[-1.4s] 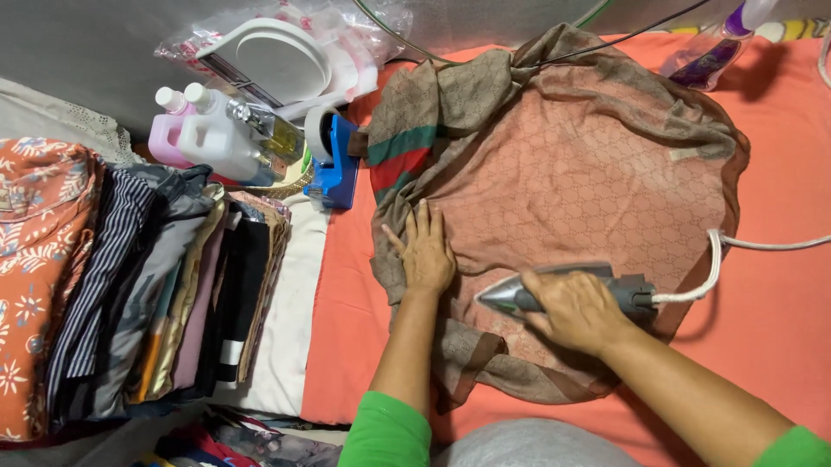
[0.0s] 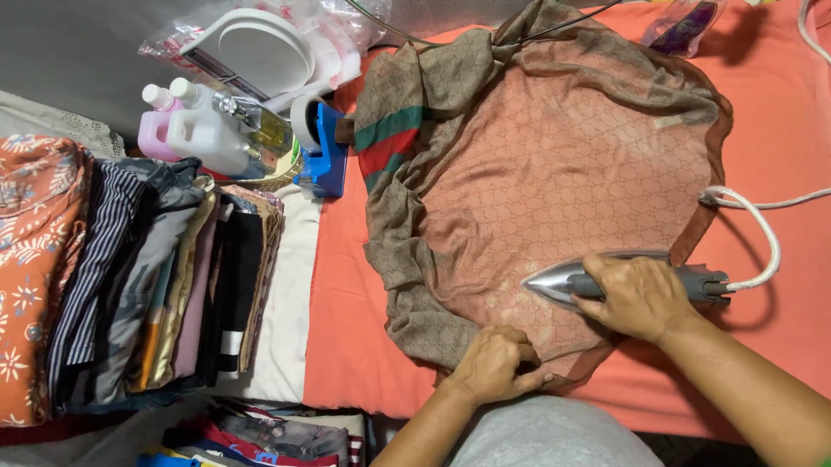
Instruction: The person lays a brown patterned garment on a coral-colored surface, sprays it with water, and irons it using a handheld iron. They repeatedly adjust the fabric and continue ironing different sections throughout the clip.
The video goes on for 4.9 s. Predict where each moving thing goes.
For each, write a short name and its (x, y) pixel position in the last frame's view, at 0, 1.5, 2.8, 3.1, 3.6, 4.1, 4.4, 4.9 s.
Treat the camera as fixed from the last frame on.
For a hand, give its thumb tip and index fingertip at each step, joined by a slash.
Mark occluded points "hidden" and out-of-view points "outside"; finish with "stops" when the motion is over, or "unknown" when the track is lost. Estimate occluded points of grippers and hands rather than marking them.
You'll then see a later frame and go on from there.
gray corded iron: (623, 283) outside outside outside outside (820, 272) (786, 260) (769, 200)
brown patterned scarf with red and green stripes: (539, 195) (549, 187) (543, 187) (560, 174) (577, 170) (575, 176) (583, 176) (558, 184)
left hand: (545, 380)/(532, 363) (586, 351)/(578, 341) (591, 299)/(592, 285) (607, 323)/(617, 306) (635, 332)/(637, 314) (606, 356)/(611, 282) (626, 344)/(621, 304) (516, 195)/(500, 166)
right hand: (578, 294)/(602, 273) (772, 264)/(827, 254) (764, 98)/(754, 93) (816, 69)/(820, 56) (769, 273)/(785, 256) (777, 275)/(828, 283) (686, 279)/(721, 257) (670, 233)/(683, 208)

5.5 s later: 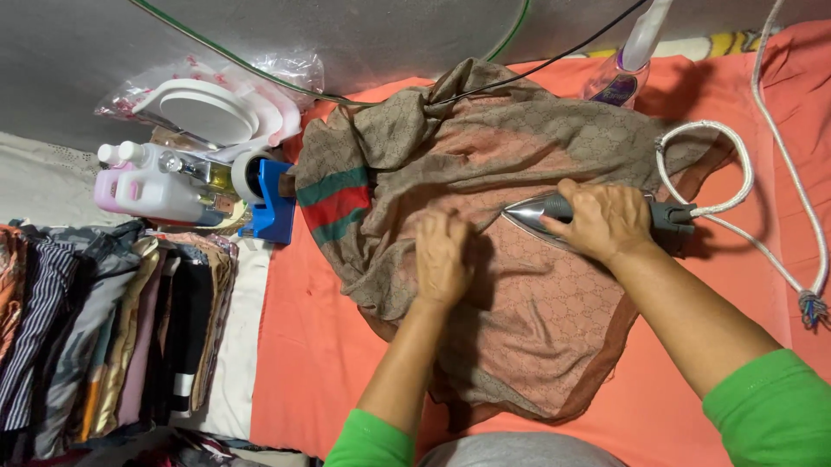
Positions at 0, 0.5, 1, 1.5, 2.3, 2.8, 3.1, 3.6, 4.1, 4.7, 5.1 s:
gray corded iron: (592, 215) (663, 294) (620, 331) (572, 366) (595, 445) (621, 437) (568, 434) (526, 415) (572, 332) (539, 271) (529, 250)
brown patterned scarf with red and green stripes: (493, 227) (491, 233) (494, 239) (498, 227) (500, 239) (497, 268) (496, 270) (488, 240) (491, 244) (495, 234) (494, 230)
left hand: (461, 246)/(466, 222) (508, 431)/(500, 396) (479, 392)/(470, 380) (395, 345)/(388, 338) (484, 433)/(469, 424) outside (485, 439)/(477, 429) (473, 286)/(479, 260) (466, 256)/(473, 223) (442, 193)/(445, 190) (446, 181)/(440, 174)
right hand: (542, 225)/(568, 200) (604, 281)/(633, 260) (566, 323)/(579, 287) (528, 346)/(539, 316) (554, 428)/(569, 395) (570, 394)/(593, 370) (530, 401)/(544, 369) (499, 403)/(508, 379) (543, 317)/(578, 309) (516, 275)/(544, 261) (507, 255)/(537, 251)

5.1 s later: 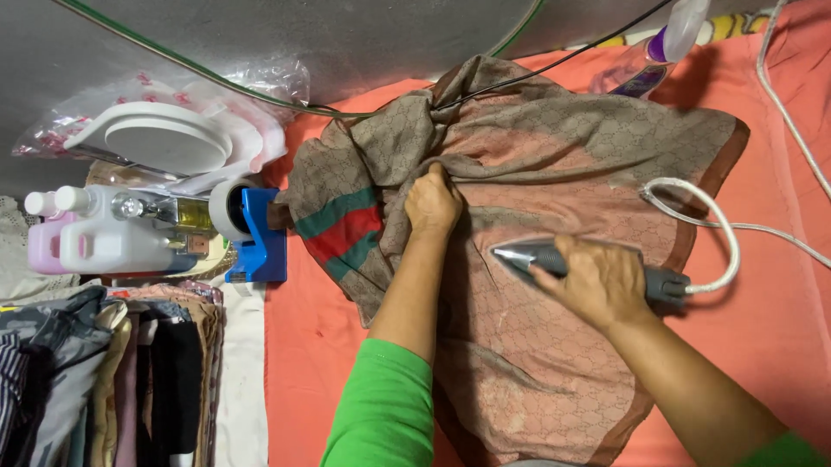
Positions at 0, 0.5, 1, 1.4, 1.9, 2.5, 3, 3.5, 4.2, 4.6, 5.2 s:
gray corded iron: (584, 269) (585, 253) (624, 264) (625, 361) (604, 359) (634, 361) (612, 400) (540, 379) (507, 358) (500, 337) (517, 314)
brown patterned scarf with red and green stripes: (509, 236) (513, 244) (511, 248) (516, 249) (519, 256) (527, 259) (522, 268) (518, 258) (510, 257) (508, 246) (508, 245)
left hand: (450, 188)/(442, 180) (457, 165)/(455, 127) (499, 318)/(491, 286) (438, 374)/(424, 362) (438, 413)/(435, 386) outside (471, 435)/(469, 426) (395, 358)/(391, 353) (337, 321)/(330, 314) (337, 260)/(331, 260) (390, 226)/(363, 204)
right hand: (536, 266)/(566, 257) (535, 247)/(559, 228) (571, 256)/(607, 240) (572, 380)/(596, 354) (554, 375)/(578, 349) (583, 359)/(615, 336) (562, 422)/(580, 391) (496, 399)/(512, 377) (466, 389)/(477, 356) (462, 365)/(475, 339) (476, 343)/(499, 318)

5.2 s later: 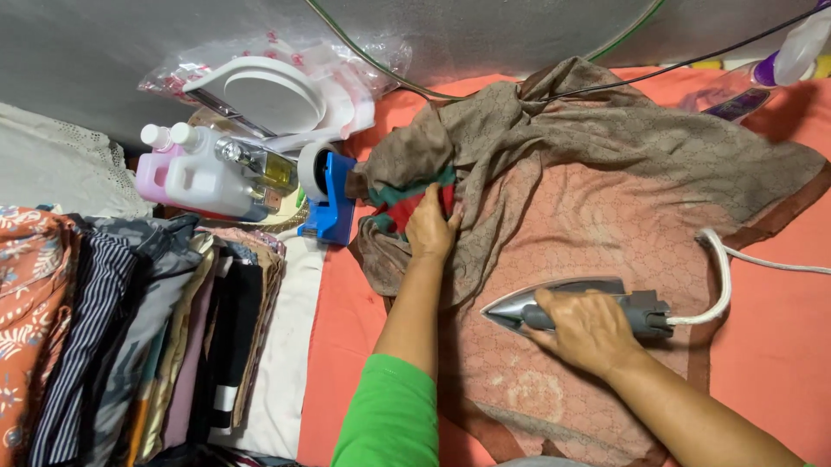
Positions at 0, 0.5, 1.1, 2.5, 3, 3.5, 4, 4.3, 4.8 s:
gray corded iron: (574, 311) (593, 238) (580, 274) (507, 305) (475, 363) (423, 366) (475, 370) (536, 391) (583, 443)
brown patterned scarf with red and green stripes: (569, 246) (566, 254) (564, 242) (556, 251) (543, 260) (543, 260) (543, 260) (543, 270) (550, 279)
left hand: (455, 208)/(434, 183) (427, 162)/(408, 122) (453, 218)/(449, 189) (351, 336)/(349, 333) (361, 358)/(339, 348) (364, 389)/(337, 367) (395, 393)/(387, 360) (484, 459)/(490, 442) outside
right hand: (528, 333)/(553, 313) (541, 244)/(564, 227) (534, 302)/(551, 278) (465, 305)/(465, 263) (451, 370)/(453, 332) (404, 367)/(411, 335) (445, 348)/(465, 322) (503, 365)/(518, 335) (532, 409)/(549, 374)

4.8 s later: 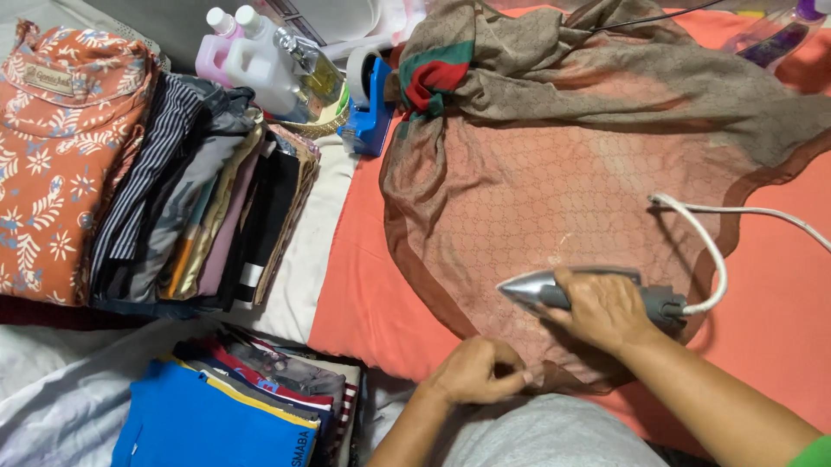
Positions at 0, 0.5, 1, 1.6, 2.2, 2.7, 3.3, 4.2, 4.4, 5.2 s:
gray corded iron: (587, 297) (658, 300) (804, 311) outside outside outside outside outside outside outside
brown patterned scarf with red and green stripes: (578, 184) (591, 189) (591, 189) (595, 191) (596, 162) (603, 158) (613, 150) (621, 138) (634, 135) (630, 148)
left hand: (527, 382)/(521, 376) (516, 296)/(504, 253) (515, 299)/(505, 256) (524, 299)/(515, 248) (538, 271)/(535, 235) (550, 261)/(541, 216) (669, 256)/(683, 238) (788, 215)/outside (659, 292)/(686, 265) (629, 245)/(633, 205)
right hand: (539, 309)/(560, 284) (593, 294)/(621, 276) (742, 295)/(794, 298) (639, 313)/(661, 277) (746, 143)/(760, 135) (640, 325)/(641, 314) (756, 326)/(807, 333) (758, 352)/(811, 376) (762, 342)/(817, 353) (779, 260)/(828, 261)

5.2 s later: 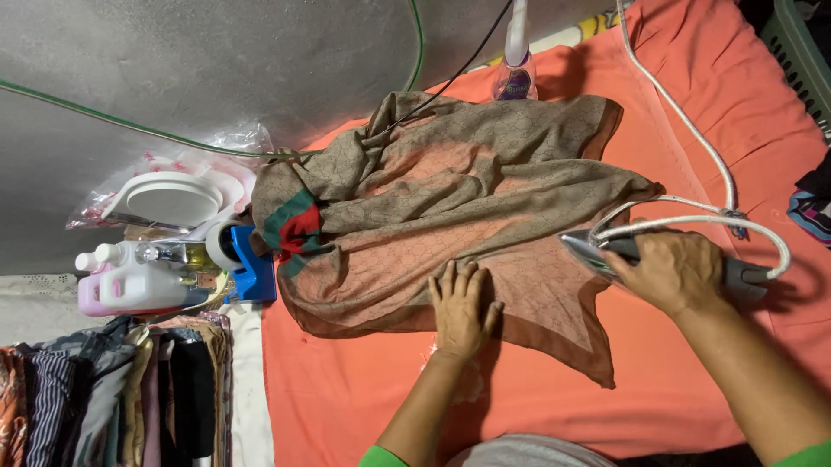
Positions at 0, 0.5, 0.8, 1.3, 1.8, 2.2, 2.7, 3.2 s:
gray corded iron: (657, 263) (583, 268) (553, 251) (568, 351) (576, 324) (571, 303) (674, 315) (710, 307)
brown patterned scarf with red and green stripes: (448, 223) (447, 227) (447, 233) (441, 231) (436, 237) (441, 240) (436, 242) (445, 237)
left hand: (498, 299)/(480, 266) (422, 250)/(406, 223) (411, 250)/(396, 226) (477, 356)/(476, 335) (477, 376)/(475, 368) (474, 377)/(469, 366) (474, 371)/(467, 365) (511, 346)/(506, 338)
right hand: (612, 254)/(646, 237) (545, 280)/(567, 253) (508, 260)/(531, 243) (526, 346)/(558, 334) (534, 308)/(564, 294) (529, 293)/(556, 253) (629, 305)/(671, 291) (634, 370)/(646, 328)

